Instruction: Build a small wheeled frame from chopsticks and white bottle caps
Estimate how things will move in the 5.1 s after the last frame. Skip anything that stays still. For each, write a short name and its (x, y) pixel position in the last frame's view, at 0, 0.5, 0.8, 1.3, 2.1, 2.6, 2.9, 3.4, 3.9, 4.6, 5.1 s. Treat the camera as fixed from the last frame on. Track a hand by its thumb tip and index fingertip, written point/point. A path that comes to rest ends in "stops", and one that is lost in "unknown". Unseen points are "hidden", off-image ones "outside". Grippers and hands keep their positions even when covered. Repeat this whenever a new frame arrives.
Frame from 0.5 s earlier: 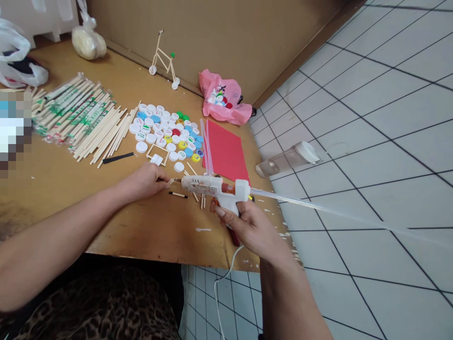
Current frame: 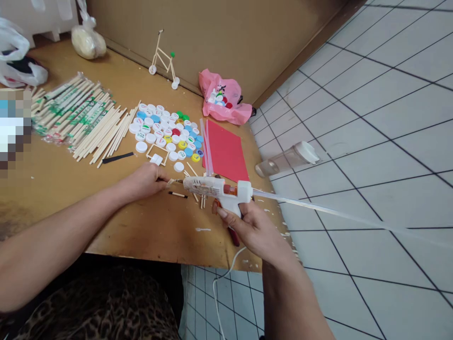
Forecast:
white hot glue gun: (220, 193) (217, 191) (216, 190) (222, 190) (215, 190) (222, 192) (221, 192) (220, 193) (235, 195) (277, 207) (272, 208)
right hand: (212, 206)/(215, 216) (210, 202)/(213, 209) (209, 202)/(213, 209) (214, 204)/(216, 213) (208, 202)/(208, 203) (215, 205)/(215, 209) (213, 205)/(217, 214) (213, 205)/(216, 214) (224, 208)/(226, 217) (267, 209)/(275, 211) (186, 197)/(179, 200)

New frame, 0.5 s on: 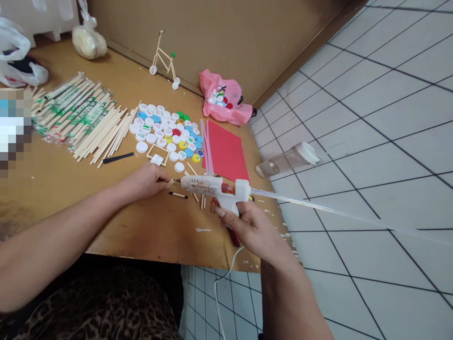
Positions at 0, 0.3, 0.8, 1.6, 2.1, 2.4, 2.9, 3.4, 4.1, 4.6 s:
white hot glue gun: (218, 192) (217, 191) (223, 191) (216, 190) (223, 193) (222, 193) (221, 194) (236, 196) (277, 208) (272, 209)
right hand: (211, 203)/(214, 210) (210, 203)/(213, 210) (214, 205)/(217, 213) (208, 203)/(208, 203) (216, 206)/(216, 209) (213, 206)/(218, 214) (214, 206)/(217, 214) (224, 209)/(226, 217) (268, 210)/(275, 212) (186, 198)/(180, 200)

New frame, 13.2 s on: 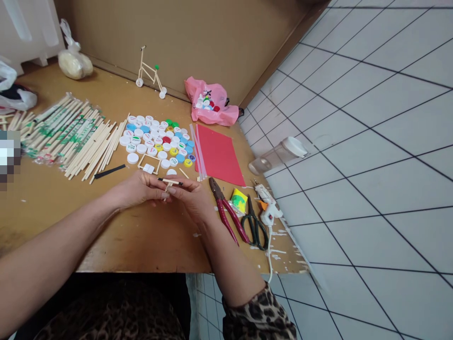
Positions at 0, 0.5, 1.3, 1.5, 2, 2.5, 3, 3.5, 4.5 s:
short stick with black ends: (170, 181) (172, 179) (170, 179) (170, 179) (170, 180) (170, 178) (172, 185) (177, 192) (175, 184)
left hand: (172, 197)/(172, 197) (173, 194)/(174, 195) (172, 193)/(174, 193) (172, 194)/(174, 194) (171, 195)/(172, 194) (173, 192)/(171, 192) (162, 178)/(172, 183) (162, 180)/(175, 180) (171, 191)/(175, 196)
right hand: (164, 188)/(165, 182) (163, 186)/(165, 184) (174, 181)/(167, 180) (175, 181)/(167, 180) (174, 181)/(166, 182) (189, 176)/(186, 167) (190, 180)/(192, 176) (192, 188)/(189, 189) (183, 187)/(181, 180)

